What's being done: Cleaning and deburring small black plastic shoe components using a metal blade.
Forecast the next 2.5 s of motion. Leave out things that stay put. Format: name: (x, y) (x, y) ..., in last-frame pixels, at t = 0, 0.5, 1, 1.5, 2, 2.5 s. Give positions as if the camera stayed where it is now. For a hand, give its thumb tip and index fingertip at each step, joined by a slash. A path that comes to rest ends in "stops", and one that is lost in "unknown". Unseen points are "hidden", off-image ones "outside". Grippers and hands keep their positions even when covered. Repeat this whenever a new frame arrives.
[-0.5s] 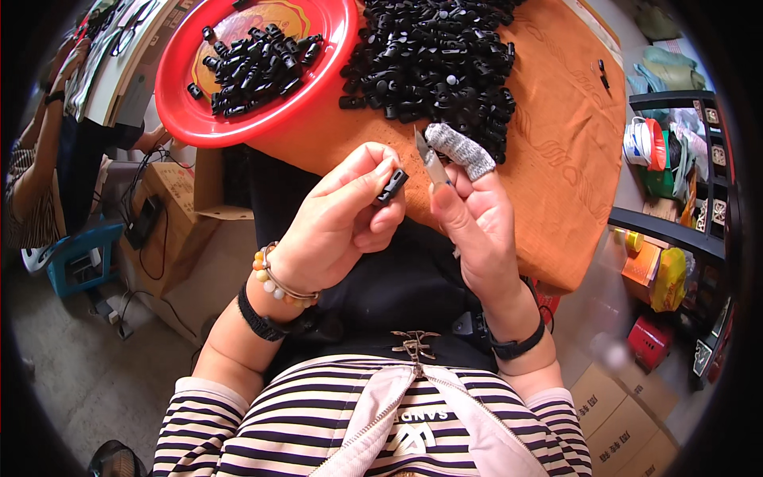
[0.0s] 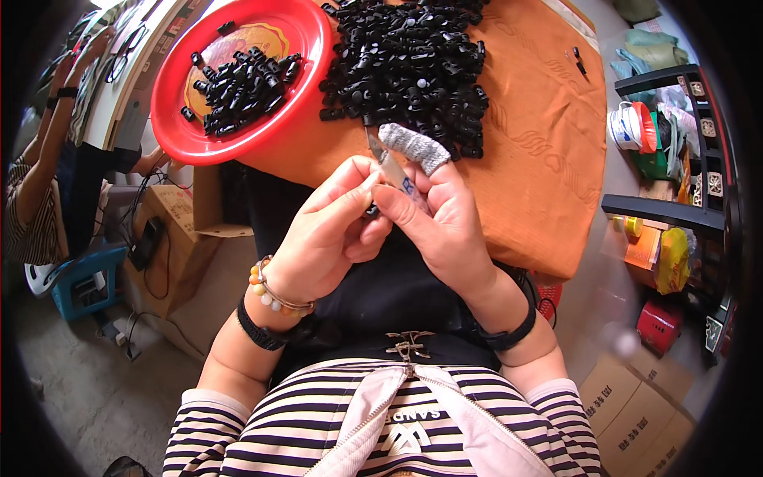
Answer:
small metal blade: (392, 168) (480, 147) (481, 148) (476, 164) (446, 168) (441, 167)
small black plastic component: (372, 210) (272, 124) hidden hidden hidden hidden
small black plastic component: hidden hidden hidden (449, 177) (411, 192) (406, 199)
left hand: (370, 174)/(384, 182) (253, 120)/(271, 104) (266, 125)/(294, 99) (400, 183)/(412, 168) (386, 177)/(401, 182) (396, 187)/(405, 184)
right hand: (385, 189)/(386, 139) (454, 167)/(475, 128) (471, 159)/(493, 121) (456, 185)/(476, 130) (427, 200)/(437, 152) (422, 191)/(427, 141)

